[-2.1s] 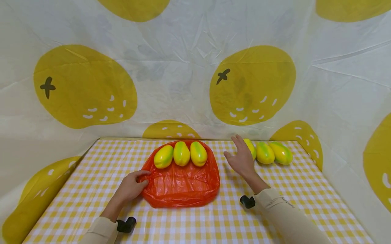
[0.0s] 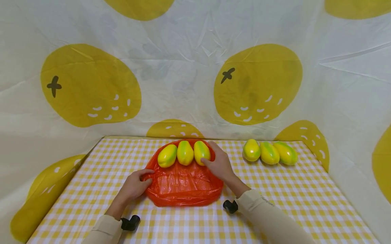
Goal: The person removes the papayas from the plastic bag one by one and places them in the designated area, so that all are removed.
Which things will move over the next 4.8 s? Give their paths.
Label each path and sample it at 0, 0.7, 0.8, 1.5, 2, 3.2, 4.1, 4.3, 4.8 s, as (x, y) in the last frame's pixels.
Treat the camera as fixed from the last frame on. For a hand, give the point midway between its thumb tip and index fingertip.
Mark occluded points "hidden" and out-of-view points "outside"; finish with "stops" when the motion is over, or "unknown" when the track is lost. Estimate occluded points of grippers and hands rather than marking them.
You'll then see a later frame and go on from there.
yellow-green papaya: (202, 153) (202, 152) (201, 152) (200, 153) (202, 152) (205, 152) (210, 154) (211, 154) (215, 155)
right hand: (208, 151) (202, 152) (201, 153) (201, 153) (203, 152) (206, 152) (212, 154) (213, 155) (217, 156)

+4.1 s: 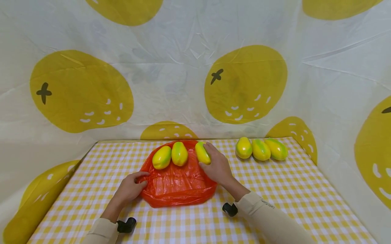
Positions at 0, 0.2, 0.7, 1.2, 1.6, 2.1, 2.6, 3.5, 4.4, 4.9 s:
yellow-green papaya: (203, 153) (205, 154) (208, 155) (212, 155) (215, 156) (220, 158) (225, 158) (233, 158) (241, 159) (246, 160)
right hand: (205, 154) (207, 154) (210, 155) (214, 156) (216, 157) (222, 159) (227, 160) (235, 160) (244, 161) (249, 162)

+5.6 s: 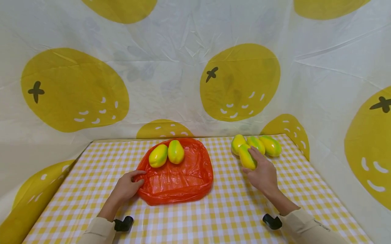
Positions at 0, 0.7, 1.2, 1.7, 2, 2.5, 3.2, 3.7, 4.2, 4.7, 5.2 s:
yellow-green papaya: (248, 158) (256, 159) (261, 159) (266, 160) (270, 161) (274, 163) (280, 163) (281, 163) (283, 164) stops
right hand: (251, 159) (260, 160) (265, 161) (270, 161) (274, 163) (279, 165) (285, 165) (286, 164) (288, 165) stops

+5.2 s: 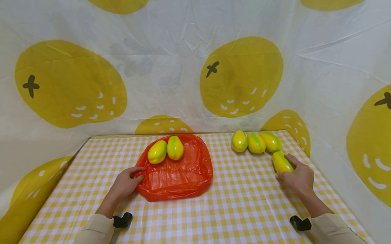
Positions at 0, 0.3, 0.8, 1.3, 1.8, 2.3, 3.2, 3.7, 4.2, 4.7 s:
right hand: (288, 165) (288, 165) (288, 165) (287, 165) (289, 162) (282, 157) (266, 152) (259, 151) (251, 150) (247, 151)

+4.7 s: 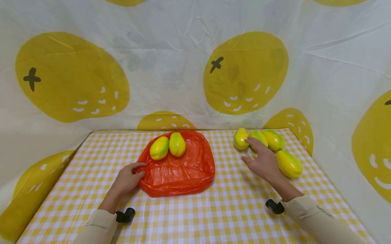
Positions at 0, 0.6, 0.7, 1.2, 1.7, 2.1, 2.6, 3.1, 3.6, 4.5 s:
right hand: (249, 149) (241, 150) (239, 150) (232, 148) (223, 146) (217, 145) (208, 143) (197, 143) (189, 145) (179, 144)

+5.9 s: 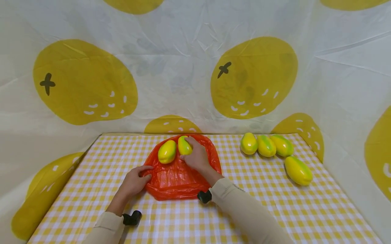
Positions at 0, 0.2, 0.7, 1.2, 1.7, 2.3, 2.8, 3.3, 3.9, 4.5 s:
yellow-green papaya: (186, 146) (187, 147) (192, 147) (199, 149) (205, 150) (214, 152) (218, 153) (224, 154) (232, 156) (241, 158)
right hand: (186, 147) (188, 147) (193, 149) (200, 151) (206, 152) (215, 155) (220, 155) (226, 156) (235, 158) (244, 161)

